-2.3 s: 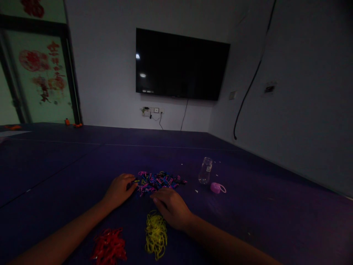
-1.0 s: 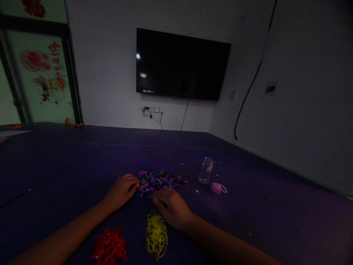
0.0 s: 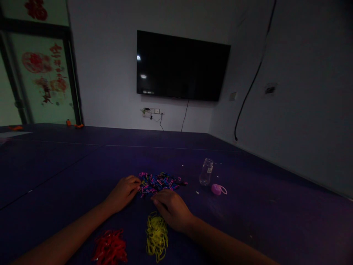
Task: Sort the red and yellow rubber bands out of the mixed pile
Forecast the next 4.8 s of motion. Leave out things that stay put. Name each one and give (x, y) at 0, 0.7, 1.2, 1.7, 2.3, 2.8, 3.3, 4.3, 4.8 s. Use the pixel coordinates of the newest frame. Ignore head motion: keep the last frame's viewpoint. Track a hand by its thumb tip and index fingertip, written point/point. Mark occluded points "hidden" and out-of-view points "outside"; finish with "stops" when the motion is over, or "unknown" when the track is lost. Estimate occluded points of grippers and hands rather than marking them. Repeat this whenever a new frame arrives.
yellow rubber band: hidden (145, 181) (145, 182) (144, 183) (143, 183) (142, 183) (142, 183) (142, 176) (156, 219)
left hand: (140, 187)/(144, 189) (142, 188)/(148, 186) (142, 190)/(148, 186) (142, 190)/(148, 187) (142, 188)/(147, 185) (142, 190)/(146, 187) (142, 190)/(146, 187) (139, 182)/(145, 180) (157, 218)/(156, 227)
right hand: (155, 202)/(151, 209) (155, 202)/(152, 211) (154, 202)/(152, 212) (155, 202)/(152, 212) (154, 203)/(151, 210) (154, 203)/(151, 212) (154, 203)/(151, 211) (156, 198)/(155, 207) (161, 191)/(161, 202)

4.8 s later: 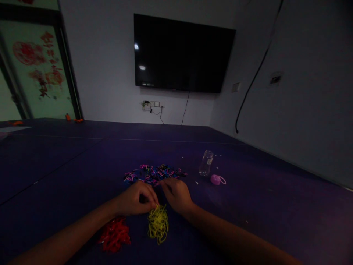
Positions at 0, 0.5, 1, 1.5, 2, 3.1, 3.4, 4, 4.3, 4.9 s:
left hand: (158, 206)/(157, 214) (139, 169)/(141, 175) (140, 180)/(142, 183) (143, 183)/(148, 181) (145, 183)/(150, 179) (134, 178)/(141, 178) (133, 179)/(140, 181) (137, 178)/(142, 180) (138, 179)/(146, 180) (143, 178)/(144, 181)
right hand: (161, 182)/(162, 192) (156, 191)/(156, 199) (150, 215)/(151, 219) (151, 207)/(152, 211) stops

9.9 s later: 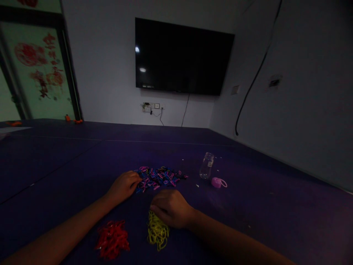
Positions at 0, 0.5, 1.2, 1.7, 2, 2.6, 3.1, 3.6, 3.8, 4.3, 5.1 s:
yellow rubber band: hidden (136, 182) (138, 179) (142, 177) (150, 188) (153, 206) hidden hidden hidden hidden hidden
left hand: (140, 181)/(143, 185) (136, 176)/(140, 177) (136, 179)/(141, 179) (140, 179)/(144, 177) (144, 191)/(151, 190) (143, 180)/(147, 178) (146, 186)/(151, 176) (146, 185)/(147, 175) (148, 186)/(151, 176) (148, 184)/(150, 177) (148, 187)/(151, 178)
right hand: (151, 210)/(153, 215) (153, 206)/(158, 214) (153, 207)/(156, 214) (154, 203)/(149, 204) (155, 202)/(146, 195) (155, 204)/(156, 211) (153, 208)/(158, 216) stops

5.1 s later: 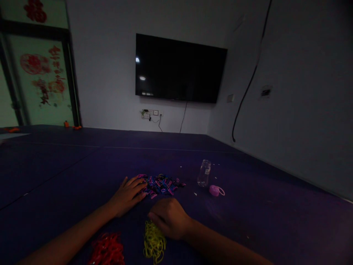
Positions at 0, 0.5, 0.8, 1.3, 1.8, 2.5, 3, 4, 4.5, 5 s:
right hand: (149, 216)/(154, 224) (149, 216)/(155, 225) (149, 216)/(154, 224) (150, 215)/(155, 223) (149, 217)/(155, 224) (149, 214)/(154, 223) (150, 215)/(155, 224) (150, 215)/(156, 225) (155, 200)/(154, 208) (156, 199)/(152, 205)

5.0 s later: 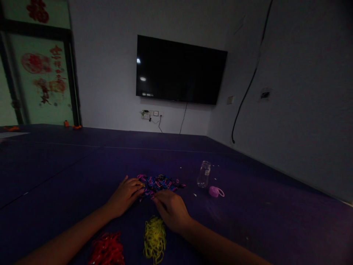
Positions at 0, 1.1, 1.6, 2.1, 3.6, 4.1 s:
yellow rubber band: (143, 185) (146, 187) (150, 195) (148, 227) hidden hidden
left hand: (143, 191)/(146, 190) (143, 191)/(148, 193) (150, 195)/(153, 207) (138, 185)/(138, 191) (140, 193)/(145, 192) (140, 193)/(145, 192)
right hand: (155, 199)/(152, 205) (157, 198)/(151, 191) (154, 201)/(149, 203) (152, 227)/(148, 226) (160, 193)/(160, 183) (158, 202)/(152, 189)

